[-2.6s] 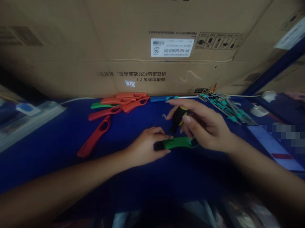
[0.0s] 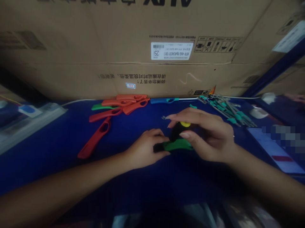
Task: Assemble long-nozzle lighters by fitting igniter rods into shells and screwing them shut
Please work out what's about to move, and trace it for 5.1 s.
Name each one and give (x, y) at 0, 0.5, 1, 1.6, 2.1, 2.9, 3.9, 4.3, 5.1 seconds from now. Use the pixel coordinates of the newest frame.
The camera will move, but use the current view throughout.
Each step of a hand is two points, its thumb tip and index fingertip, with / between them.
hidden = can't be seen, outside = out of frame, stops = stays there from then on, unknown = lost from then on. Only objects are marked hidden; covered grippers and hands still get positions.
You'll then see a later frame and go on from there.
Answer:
right hand: (181, 136)/(169, 119) (173, 141)/(170, 126) (179, 129)/(169, 114) (181, 133)/(167, 121) (172, 135)/(169, 122) (180, 134)/(167, 124) (178, 135)/(165, 121) (176, 131)/(166, 113) (181, 130)/(163, 118)

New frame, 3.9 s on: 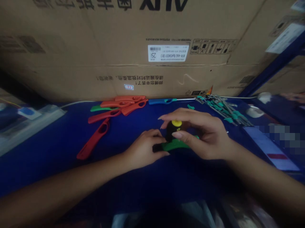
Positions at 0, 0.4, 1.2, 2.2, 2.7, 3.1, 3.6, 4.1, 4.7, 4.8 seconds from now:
green long-nozzle lighter: (178, 144) (178, 144) (175, 145) (174, 145) (165, 120) (167, 100) (166, 104) stops
black and yellow screwdriver: (173, 129) (171, 125) (171, 127) (217, 101) (230, 100) (217, 111) (215, 125) stops
left hand: (169, 154)/(170, 145) (169, 154)/(171, 143) (169, 154)/(170, 145) (156, 154)/(157, 149) (156, 128)/(158, 122) (161, 105)/(159, 103) (160, 107)/(161, 103) (158, 107)/(157, 104) (159, 106)/(159, 103) (159, 106)/(159, 102)
right hand: (173, 134)/(161, 121) (172, 131)/(162, 113) (177, 130)/(159, 118) (200, 105)/(199, 101) (215, 102)/(210, 101) (207, 115)/(200, 113) (210, 132)/(200, 126) (209, 135)/(202, 130) (205, 132)/(203, 129) (205, 132)/(202, 129)

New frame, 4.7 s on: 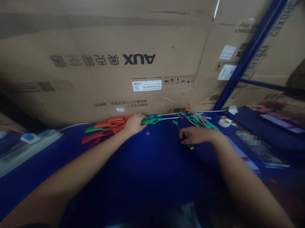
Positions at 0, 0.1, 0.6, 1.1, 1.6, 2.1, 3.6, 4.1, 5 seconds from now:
red lighter shell half: hidden hidden hidden (84, 158) (141, 161) (146, 157) (145, 149) (146, 148) (146, 144)
left hand: (146, 124)/(147, 120) (146, 124)/(146, 120) (121, 130)/(116, 136) (95, 160)/(81, 160) (140, 169)/(138, 162) (145, 163)/(148, 154) (143, 154)/(142, 143) (136, 164)/(148, 153) (137, 153)/(145, 149)
right hand: (184, 144)/(182, 141) (184, 143)/(182, 141) (192, 140)/(189, 139) (169, 140)/(169, 141) (154, 173)/(148, 159) (157, 163)/(160, 160) (157, 155)/(162, 156) (159, 155)/(156, 154) (159, 149)/(157, 149)

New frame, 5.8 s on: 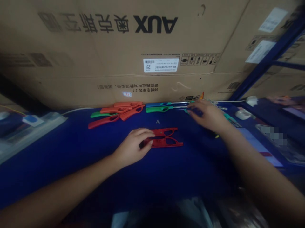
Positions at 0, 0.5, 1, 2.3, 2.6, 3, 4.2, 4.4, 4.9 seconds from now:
red lighter shell half: (160, 132) (160, 132) (158, 133) (150, 131) stops
red lighter shell half: (162, 143) (162, 143) (159, 144) (149, 142) (151, 143) stops
metal igniter rod with wires: hidden hidden (207, 108) (172, 131) (170, 133) (169, 132) (169, 140) (170, 141) (171, 143)
left hand: (151, 141)/(157, 137) (156, 147)/(158, 142) (153, 149)/(155, 144) (144, 146)/(146, 138) (148, 148)/(144, 139) (147, 139)/(144, 134) (146, 139)/(149, 134) (147, 141)/(149, 138) (147, 143)/(151, 141)
right hand: (189, 112)/(187, 109) (205, 115)/(207, 113) (206, 113)/(208, 112) (170, 135)/(172, 134) (169, 137)/(170, 137) (168, 134)/(170, 137) (169, 143)/(167, 141) (172, 144)/(167, 143) (173, 145)/(168, 145)

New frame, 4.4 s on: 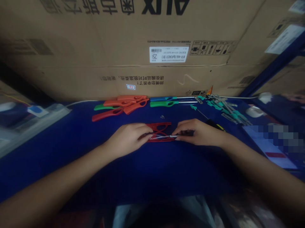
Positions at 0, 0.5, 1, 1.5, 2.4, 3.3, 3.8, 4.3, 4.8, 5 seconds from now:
left hand: (151, 135)/(153, 133) (151, 138)/(155, 135) (154, 140)/(155, 136) (156, 144)/(157, 140) (156, 144)/(156, 138) (154, 140)/(155, 141) (157, 138)/(158, 139) (152, 140)/(157, 141) (148, 148)/(155, 137) (153, 148)/(156, 144)
right hand: (177, 140)/(172, 138) (177, 140)/(172, 141) (175, 140)/(173, 142) (166, 141)/(168, 140) (174, 140)/(169, 139) (169, 140)/(170, 141) (170, 141)/(169, 141) stops

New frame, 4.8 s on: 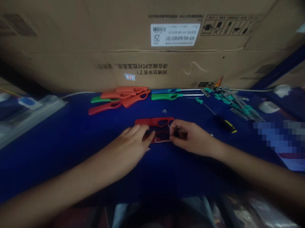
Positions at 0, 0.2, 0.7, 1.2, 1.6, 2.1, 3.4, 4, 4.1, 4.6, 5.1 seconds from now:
left hand: (148, 145)/(156, 134) (153, 145)/(157, 140) (156, 145)/(162, 144) (156, 146)/(163, 146) (157, 145)/(164, 144) (158, 146)/(166, 143) (158, 146)/(161, 140) (159, 144)/(163, 138) (160, 145)/(165, 142) (157, 145)/(168, 141) (157, 145)/(172, 141)
right hand: (172, 139)/(172, 137) (173, 140)/(173, 138) (170, 141)/(171, 143) (172, 141)/(170, 142) (168, 143)/(171, 142) (169, 142)/(171, 142) (172, 137)/(170, 139) (175, 133)/(175, 133) (177, 135)/(176, 135) (178, 139)/(170, 140) (178, 139)/(172, 140)

